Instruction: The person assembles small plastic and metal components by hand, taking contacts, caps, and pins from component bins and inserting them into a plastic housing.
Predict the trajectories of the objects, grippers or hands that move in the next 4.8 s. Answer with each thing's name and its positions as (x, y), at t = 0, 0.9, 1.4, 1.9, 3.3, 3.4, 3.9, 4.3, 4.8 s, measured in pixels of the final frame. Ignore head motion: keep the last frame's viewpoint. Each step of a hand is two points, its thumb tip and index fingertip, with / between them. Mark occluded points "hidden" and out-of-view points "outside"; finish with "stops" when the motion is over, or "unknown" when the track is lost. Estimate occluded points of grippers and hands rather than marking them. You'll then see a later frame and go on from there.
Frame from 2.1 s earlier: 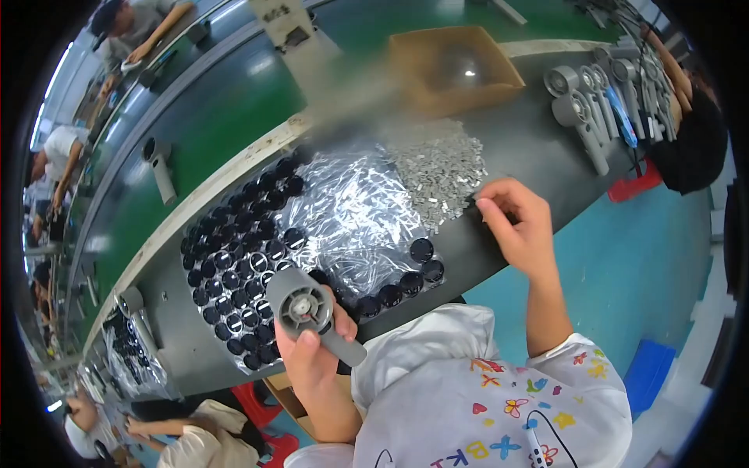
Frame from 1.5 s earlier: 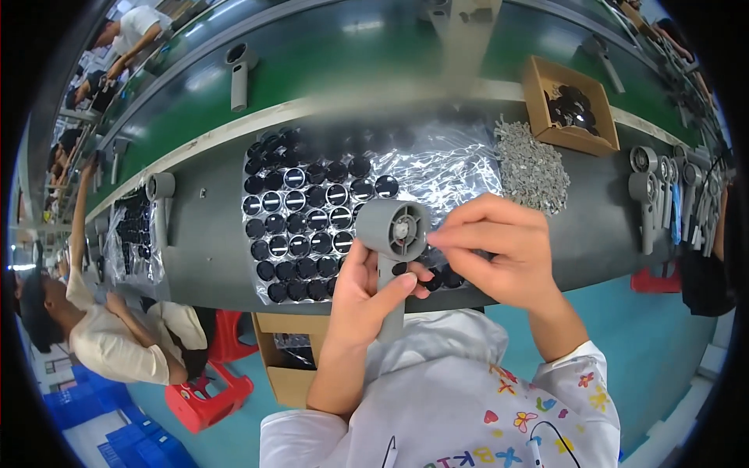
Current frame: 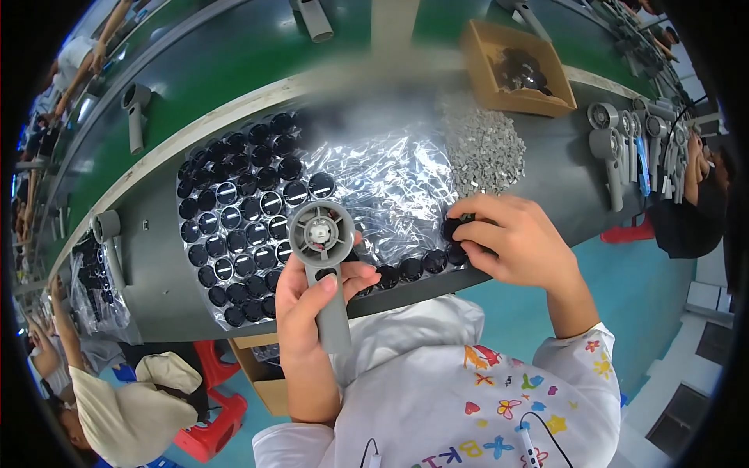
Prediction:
gray handheld fan housing: (324, 260) (319, 267) (352, 254) (351, 242) (343, 233) (341, 235) (363, 243) (372, 246) (373, 252)
round black cap: (455, 228) (479, 178) (384, 190) (366, 203) (359, 204) (358, 206) (384, 249) (387, 258) (386, 270)
left hand: (331, 279)/(329, 228) (323, 280)/(324, 230) (372, 259)/(335, 204) (371, 246)/(334, 197) (372, 237)/(310, 193) (366, 238)/(303, 198) (374, 257)/(327, 202) (379, 262)/(338, 208) (385, 273)/(333, 208)
right hand: (473, 245)/(470, 236) (504, 166)/(475, 178) (392, 206)/(381, 168) (382, 202)/(365, 181) (382, 221)/(362, 211) (383, 224)/(359, 220) (389, 247)/(359, 178) (383, 250)/(363, 194) (393, 283)/(361, 197)

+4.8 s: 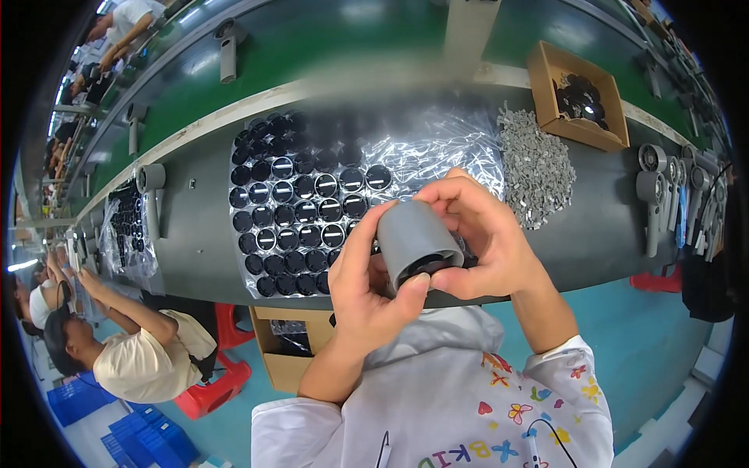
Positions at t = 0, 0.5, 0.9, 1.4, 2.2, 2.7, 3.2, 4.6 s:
gray handheld fan housing: (419, 250) (427, 248) (412, 266) (416, 263) (258, 53) (228, 65) (233, 44) (173, 94)
gray handheld fan housing: hidden hidden outside outside outside outside outside (346, 227)
round black cap: (426, 270) (434, 260) (405, 240) (406, 241) (264, 25) (246, 28) (231, 32) (169, 69)
left hand: (426, 273)/(388, 202) (431, 267)/(396, 202) (378, 229)/(424, 237) (380, 237)/(427, 231) (278, 14)/(277, 33) (239, 37)/(231, 55) (257, 55)/(234, 57) (361, 235)/(327, 176)
right hand: (432, 283)/(416, 197) (441, 267)/(423, 196) (443, 237)/(432, 195) (446, 241)/(439, 198) (639, 235)/(660, 237) (631, 223)/(648, 225) (631, 222)/(644, 226) (564, 183)/(563, 176)

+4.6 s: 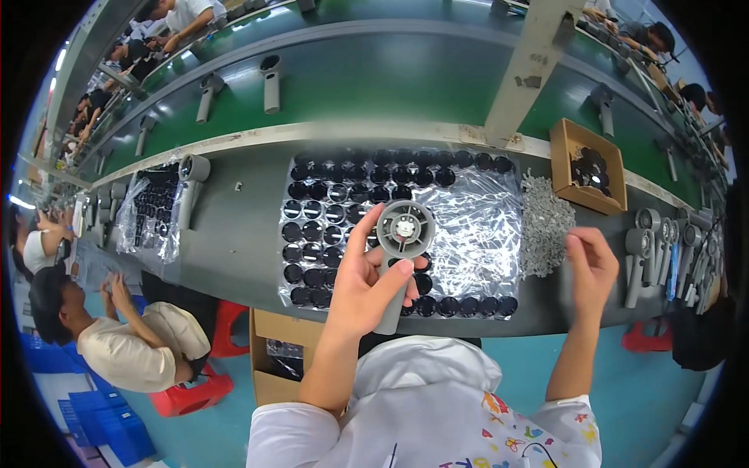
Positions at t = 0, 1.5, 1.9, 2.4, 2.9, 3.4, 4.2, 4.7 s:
gray handheld fan housing: (400, 250) (420, 234) (418, 244) (406, 247) (401, 245) (392, 261) (443, 281) (439, 280)
round black cap: (507, 305) hidden hidden (489, 304) (506, 298) (507, 260) (492, 264) (475, 262)
left hand: (408, 261)/(382, 208) (420, 261)/(386, 204) (420, 257)/(391, 209) (409, 257)/(383, 216) (405, 255)/(381, 217) (395, 279)/(375, 237) (454, 290)/(425, 243) (448, 284)/(436, 241)
right hand: (570, 238)/(569, 233) (444, 248)/(445, 235) (458, 259)/(441, 231) (494, 323)/(497, 312) (509, 317)/(516, 307) (528, 250)/(505, 248) (489, 262)/(495, 247) (484, 266)/(487, 250)

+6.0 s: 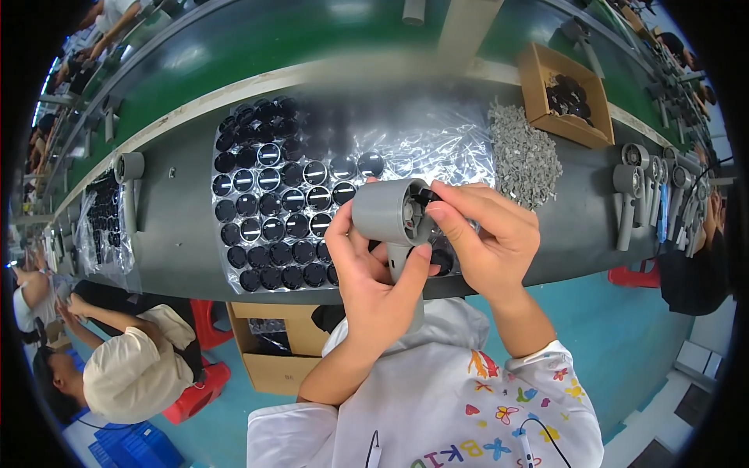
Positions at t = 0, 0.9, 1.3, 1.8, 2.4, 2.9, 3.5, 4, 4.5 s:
gray handheld fan housing: (396, 232) (394, 230) (393, 228) (392, 230) (391, 230) (393, 231) (390, 231) (409, 241) (415, 259)
round black cap: (427, 199) (426, 196) (421, 206) (412, 208) (401, 211) (408, 210) (404, 221) (417, 248) (422, 281)
left hand: (419, 247)/(360, 195) (421, 244)/(363, 193) (420, 243)/(364, 194) (417, 242)/(361, 195) (412, 241)/(359, 191) (416, 246)/(366, 193) (409, 247)/(359, 192) (404, 259)/(378, 198) (419, 284)/(381, 219)
right hand: (432, 211)/(436, 185) (437, 210)/(430, 183) (429, 221)/(424, 196) (426, 229)/(416, 208) (432, 244)/(405, 216) (427, 228)/(416, 204) (423, 238)/(412, 218) (430, 255)/(421, 182) (434, 276)/(408, 199)

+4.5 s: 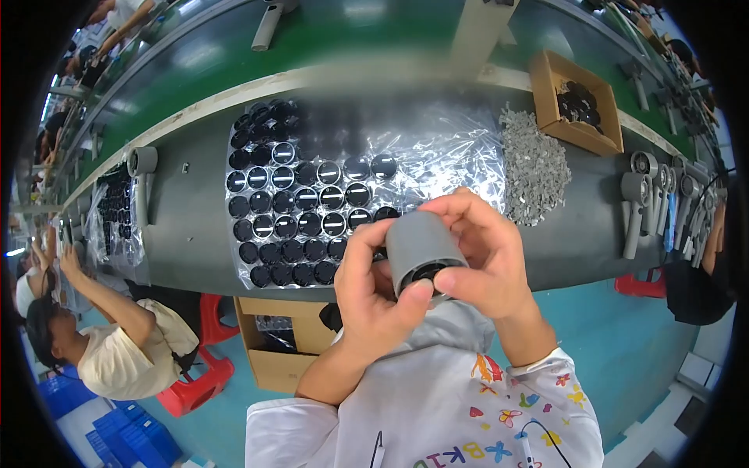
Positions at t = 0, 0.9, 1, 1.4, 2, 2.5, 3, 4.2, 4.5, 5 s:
gray handheld fan housing: (424, 257) (415, 251) (420, 248) (316, 241) (335, 45) (347, 9) (310, 19) (163, 57) stops
gray handheld fan housing: hidden hidden hidden hidden hidden hidden outside (250, 18) (257, 91) (388, 212)
round black cap: (429, 280) (430, 273) (432, 267) (289, 252) hidden hidden hidden hidden hidden hidden
left hand: (426, 282)/(391, 218) (425, 279)/(385, 212) (421, 274)/(387, 209) (286, 244)/(299, 193) (327, 26)/(296, 23) outside outside/(277, 14) (272, 37)/(266, 42) (309, 120)/(271, 73) (410, 239)/(350, 174)
right hand: (442, 274)/(418, 199) (446, 282)/(416, 190) (442, 276)/(421, 189) (554, 217)/(552, 199) (517, 233)/(524, 222) (520, 234)/(523, 229) (531, 230)/(536, 229) (535, 229)/(539, 224) (551, 232)/(552, 226) (441, 211)/(426, 195)

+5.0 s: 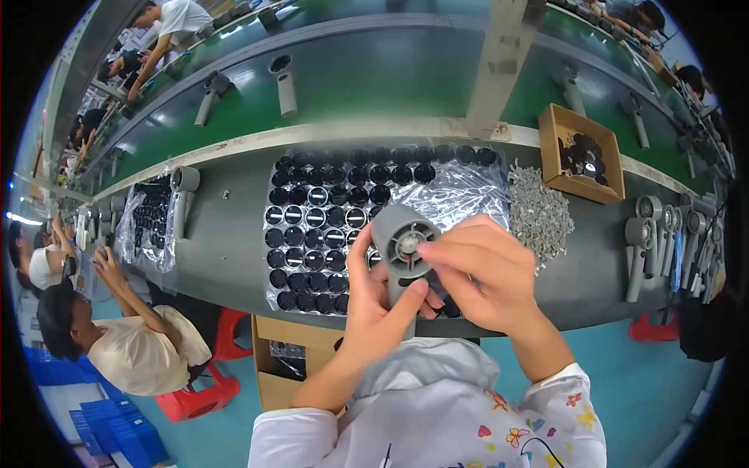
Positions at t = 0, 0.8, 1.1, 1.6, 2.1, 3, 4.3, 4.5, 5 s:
gray handheld fan housing: (405, 257) (391, 250) (397, 255) (406, 274) (408, 274) (417, 297) (438, 284) stops
round black cap: (497, 306) (497, 306) (497, 306) (497, 306) (495, 305) (503, 293) (476, 270) stops
left hand: (421, 282)/(374, 222) (409, 276)/(356, 227) (418, 291)/(365, 234) (418, 293)/(381, 239) (418, 291)/(381, 238) (425, 305)/(401, 253) (457, 308)/(414, 249) stops
right hand: (447, 259)/(433, 246) (429, 276)/(413, 242) (435, 306)/(423, 263) (506, 316)/(511, 304) (488, 317)/(499, 312) (507, 295)/(512, 274) (487, 279)/(487, 257) (486, 277)/(488, 254) (482, 281)/(485, 260)

